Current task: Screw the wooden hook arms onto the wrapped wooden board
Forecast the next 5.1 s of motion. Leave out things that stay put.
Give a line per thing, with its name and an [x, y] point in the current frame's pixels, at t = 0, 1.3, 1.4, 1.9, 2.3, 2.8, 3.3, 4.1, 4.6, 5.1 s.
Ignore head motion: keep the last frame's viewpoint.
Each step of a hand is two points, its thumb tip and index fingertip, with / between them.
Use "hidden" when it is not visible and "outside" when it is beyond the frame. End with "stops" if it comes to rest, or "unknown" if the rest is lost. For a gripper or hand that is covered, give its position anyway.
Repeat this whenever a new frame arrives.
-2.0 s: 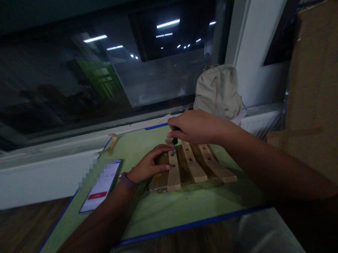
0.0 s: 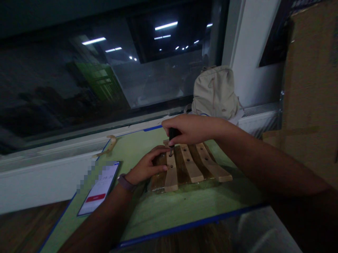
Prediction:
black-handled screwdriver: [173, 137] [169, 139] [169, 140] [169, 140] [172, 144] [170, 140] [170, 140] [170, 142] [170, 143] [165, 141]
right hand: [171, 146]/[171, 141] [162, 145]/[163, 139] [165, 148]/[158, 142] [165, 146]/[161, 141] [163, 140]/[171, 137] [160, 140]/[164, 136] [170, 144]/[166, 143] [158, 137]/[164, 133] [158, 138]/[165, 136] [161, 148]/[159, 144]

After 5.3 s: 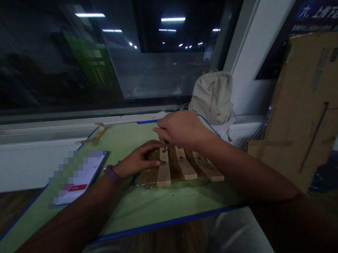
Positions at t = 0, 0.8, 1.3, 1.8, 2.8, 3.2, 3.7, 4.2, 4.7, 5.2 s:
right hand: [154, 128]/[163, 131] [158, 139]/[159, 137] [155, 133]/[164, 131] [155, 135]/[161, 135] [155, 141]/[160, 138] [161, 132]/[164, 136] [155, 128]/[167, 128] [163, 134]/[148, 128] [158, 132]/[167, 129] [172, 132]/[161, 128]

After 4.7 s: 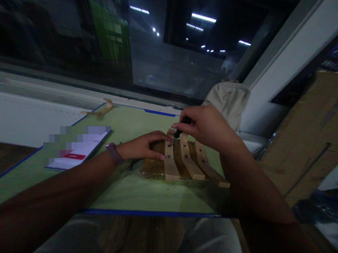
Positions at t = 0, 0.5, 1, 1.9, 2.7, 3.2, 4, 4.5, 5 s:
right hand: [172, 124]/[180, 124] [187, 128]/[176, 121] [175, 124]/[182, 127] [172, 120]/[177, 127] [171, 125]/[177, 124] [170, 125]/[177, 119] [174, 126]/[166, 122] [170, 126]/[175, 125] [168, 133]/[180, 129]

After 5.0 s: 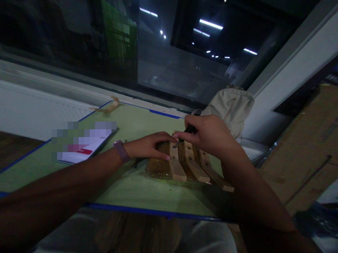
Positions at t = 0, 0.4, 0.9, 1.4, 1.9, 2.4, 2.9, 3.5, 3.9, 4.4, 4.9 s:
right hand: [175, 135]/[186, 131] [187, 135]/[182, 134] [186, 133]/[180, 126] [187, 124]/[178, 117] [180, 127]/[190, 127] [187, 131]/[180, 127] [182, 129]/[173, 120] [186, 129]/[173, 119] [181, 130]/[178, 130] [179, 134]/[180, 127] [185, 132]/[177, 128]

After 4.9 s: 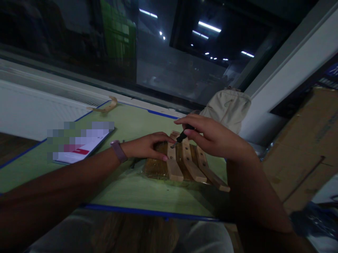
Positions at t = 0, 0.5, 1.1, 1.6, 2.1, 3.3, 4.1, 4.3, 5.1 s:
right hand: [183, 132]/[175, 128] [181, 127]/[181, 126] [179, 140]/[177, 129] [179, 132]/[185, 130] [174, 134]/[190, 136] [187, 132]/[178, 127] [184, 129]/[191, 132] [183, 124]/[195, 131] [177, 131]/[184, 128]

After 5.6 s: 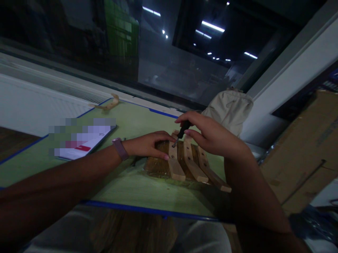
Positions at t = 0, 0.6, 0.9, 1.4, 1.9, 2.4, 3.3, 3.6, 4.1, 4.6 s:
right hand: [187, 132]/[177, 126] [181, 131]/[183, 127] [183, 132]/[181, 125] [181, 133]/[187, 128] [179, 125]/[187, 129] [187, 132]/[176, 123] [186, 127]/[174, 116] [181, 129]/[180, 125] [179, 127]/[171, 122] [174, 132]/[184, 125]

